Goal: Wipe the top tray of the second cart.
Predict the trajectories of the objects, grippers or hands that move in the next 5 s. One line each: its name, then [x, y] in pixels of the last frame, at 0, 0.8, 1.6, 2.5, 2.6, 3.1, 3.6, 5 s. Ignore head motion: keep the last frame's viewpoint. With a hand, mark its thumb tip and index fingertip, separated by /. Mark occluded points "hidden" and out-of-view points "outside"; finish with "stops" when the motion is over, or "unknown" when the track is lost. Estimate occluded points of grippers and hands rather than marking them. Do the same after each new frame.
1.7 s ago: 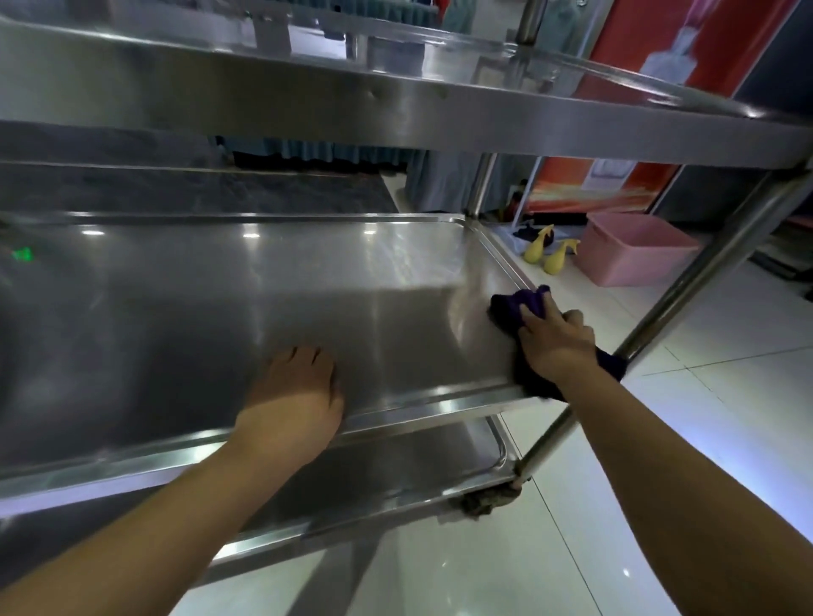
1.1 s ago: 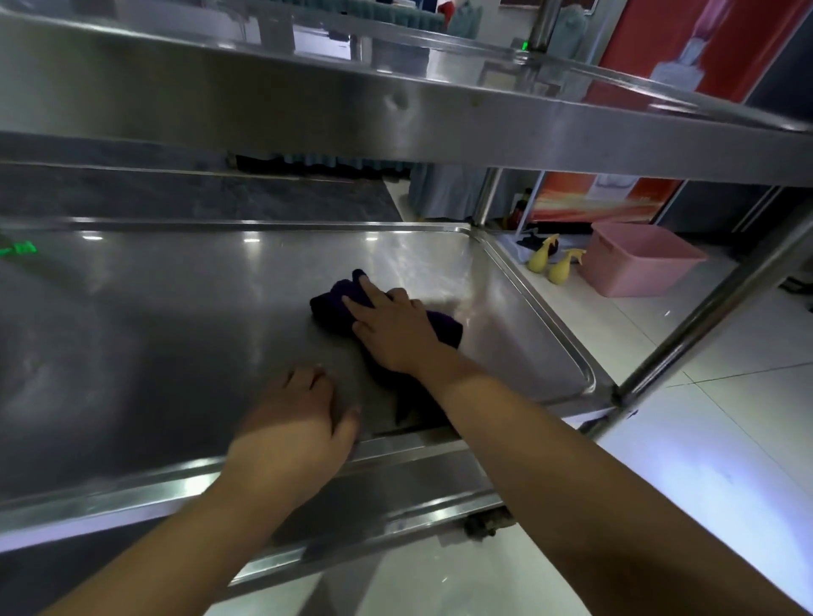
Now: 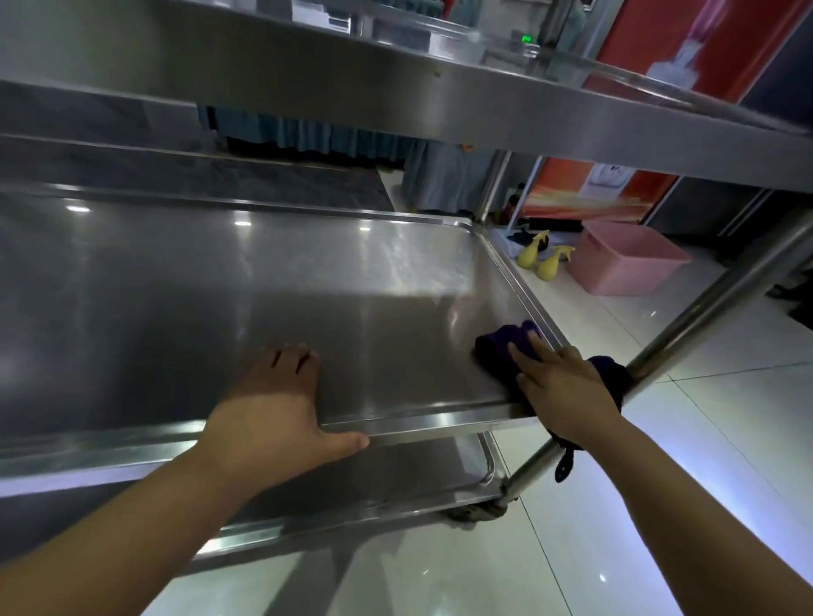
purple cleaning cloth: [546, 368] [435, 378] [414, 323] [372, 295] [331, 315] [279, 325] [241, 317] [47, 344]
left hand: [371, 437]/[315, 359] [368, 436]/[316, 348] [369, 430]/[318, 348] [127, 465]/[123, 355] [130, 466]/[122, 357] [150, 459]/[91, 331] [144, 455]/[73, 311] outside
right hand: [519, 370]/[509, 364] [413, 395]/[381, 357] [393, 326]/[370, 298] [345, 293]/[336, 265] [300, 313]/[283, 284] [256, 328]/[228, 301] [206, 314]/[184, 285] [1, 345]/outside

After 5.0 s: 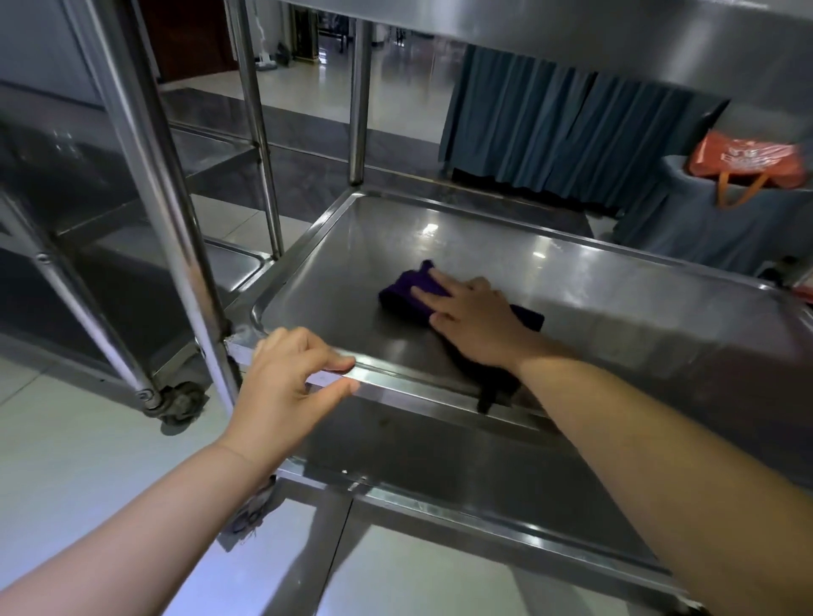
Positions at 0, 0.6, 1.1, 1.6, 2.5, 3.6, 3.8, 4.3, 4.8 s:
purple cleaning cloth: [451, 318] [362, 304] [403, 262] [349, 253] [337, 383] [742, 475] outside outside outside
left hand: [357, 377]/[353, 366] [303, 359]/[300, 346] [286, 362]/[294, 345] [275, 361]/[289, 345] [191, 357]/[203, 334] [597, 526]/[620, 442] [679, 525]/[712, 435] [654, 530]/[679, 449] outside/[776, 397]
right hand: [430, 310]/[411, 282] [334, 310]/[317, 275] [382, 253]/[376, 231] [326, 243]/[319, 229] [300, 419]/[269, 363] [736, 528]/[677, 486] outside/[778, 507] outside outside

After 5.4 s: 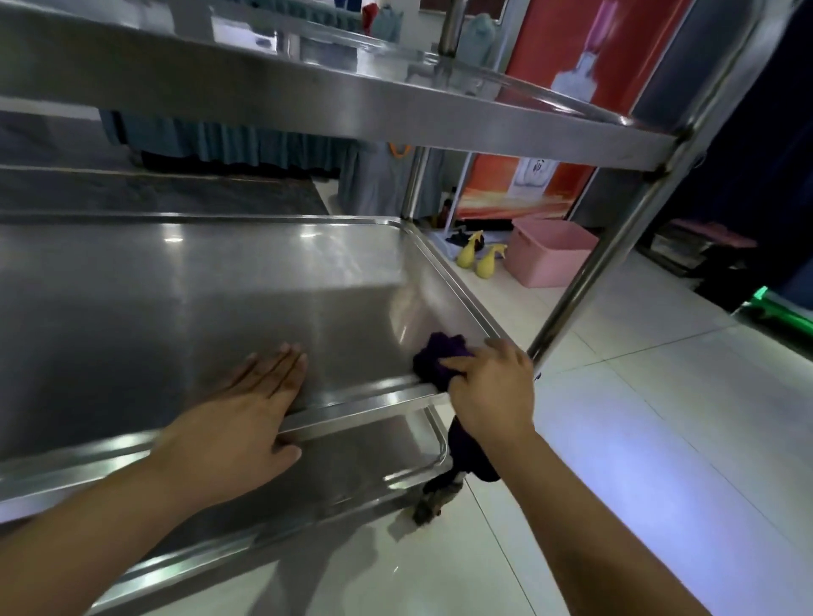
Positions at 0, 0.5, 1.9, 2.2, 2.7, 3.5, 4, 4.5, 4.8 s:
purple cleaning cloth: [460, 387] [342, 360] [419, 270] [373, 328] [317, 357] [185, 396] [280, 281] [182, 373] [138, 393]
left hand: [291, 462]/[286, 389] [284, 462]/[279, 377] [295, 426]/[299, 377] [299, 427]/[294, 377] [78, 505]/[86, 373] [104, 486]/[38, 335] [112, 478]/[42, 333] [122, 474]/[43, 319] outside
right hand: [467, 377]/[443, 365] [306, 357]/[295, 328] [397, 263]/[388, 253] [345, 322]/[326, 300] [295, 358]/[265, 340] [137, 405]/[88, 389] [250, 267]/[235, 253] [110, 380]/[70, 364] [92, 400]/[36, 384]

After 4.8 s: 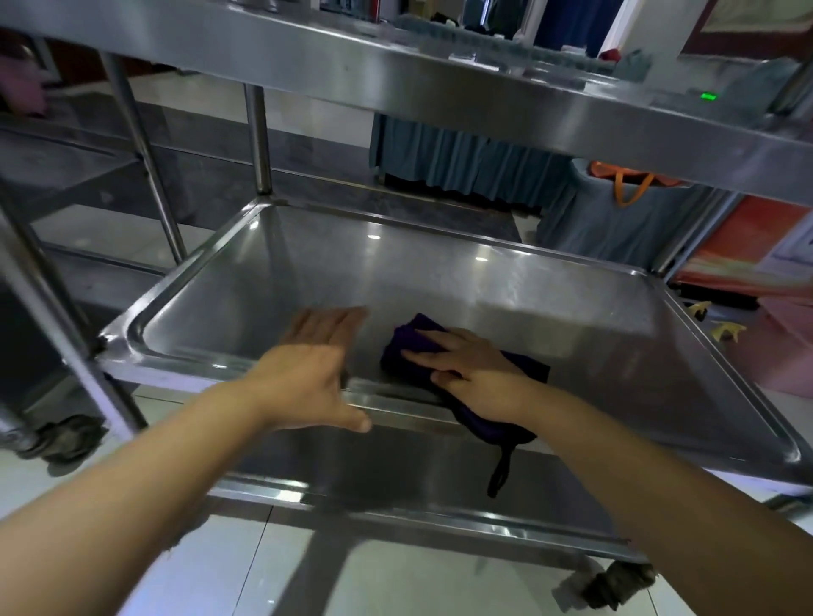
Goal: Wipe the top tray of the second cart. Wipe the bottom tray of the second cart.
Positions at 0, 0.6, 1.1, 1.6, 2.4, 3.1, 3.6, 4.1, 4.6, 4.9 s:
purple cleaning cloth: [460, 375] [467, 301] [348, 360] [377, 282] [315, 259] [208, 323] [299, 387] [261, 454] [284, 442] [405, 423]
left hand: [376, 425]/[365, 300] [289, 394]/[257, 313] [240, 393]/[229, 328] [151, 366]/[167, 348] [138, 369]/[157, 354] [124, 366]/[128, 375] [136, 375]/[135, 369] [140, 486]/[155, 462] [181, 498]/[201, 478] [188, 501]/[206, 478]
right hand: [430, 369]/[402, 345] [446, 286]/[437, 266] [322, 355]/[287, 331] [352, 263]/[344, 245] [294, 247]/[284, 234] [172, 320]/[140, 306] [283, 402]/[237, 380] [262, 494]/[223, 465] [264, 444]/[251, 421] [390, 415]/[391, 394]

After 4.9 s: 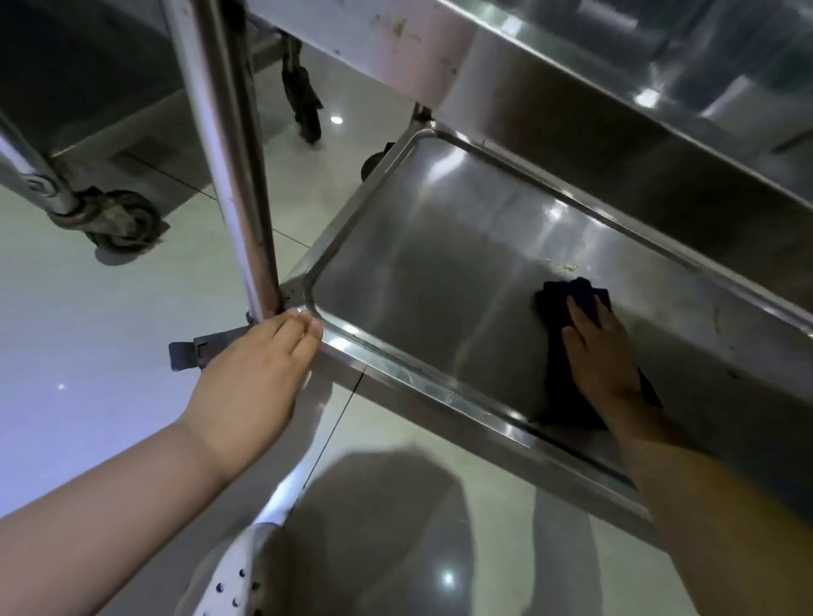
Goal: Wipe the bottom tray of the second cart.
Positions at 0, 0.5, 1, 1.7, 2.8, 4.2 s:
purple cleaning cloth: [587, 345] [351, 286] [534, 280] [385, 230] [446, 379] [378, 385]
left hand: [281, 361]/[303, 332] [267, 356]/[295, 324] [271, 367]/[300, 328] [263, 357]/[298, 330] [239, 408]/[272, 342] [243, 383]/[267, 371]
right hand: [568, 326]/[570, 296] [315, 279]/[299, 236] [518, 259]/[518, 235] [360, 212]/[358, 182] [414, 372]/[403, 323] [358, 417]/[346, 321]

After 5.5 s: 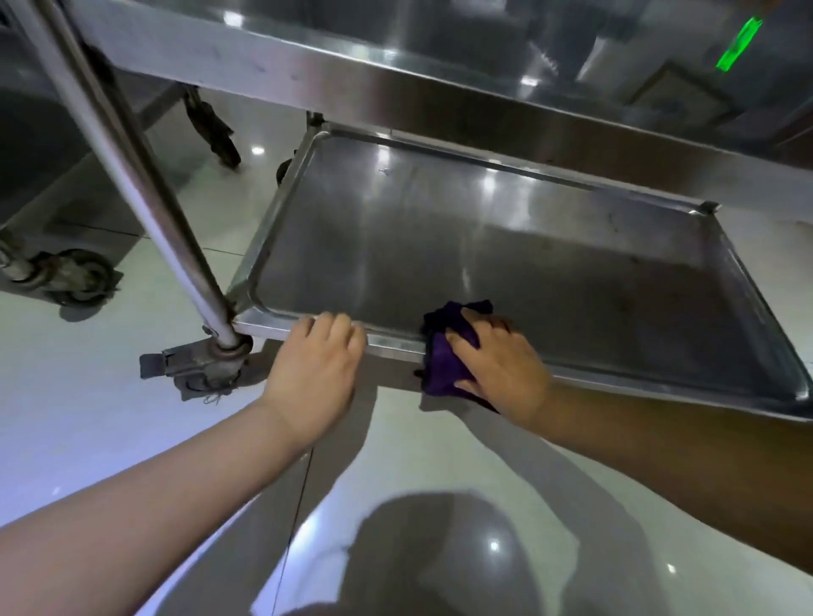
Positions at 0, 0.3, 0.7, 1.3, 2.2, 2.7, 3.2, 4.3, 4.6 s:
purple cleaning cloth: [460, 353] [566, 368] [750, 409] [651, 376] [649, 350] [743, 316] [614, 323] [622, 291] [663, 277]
left hand: [332, 372]/[344, 341] [456, 393]/[486, 352] [581, 421]/[615, 392] [592, 419]/[609, 391] [610, 369]/[552, 333] [604, 372]/[561, 337] [606, 371]/[559, 343] [578, 366]/[550, 329] [461, 347]/[442, 328]
right hand: [464, 397]/[461, 339] [565, 409]/[571, 356] [735, 432]/[755, 390] [635, 403]/[622, 361] [609, 343]/[607, 305] [719, 298]/[719, 277] [589, 321]/[572, 289] [602, 286]/[590, 267] [643, 260]/[644, 244]

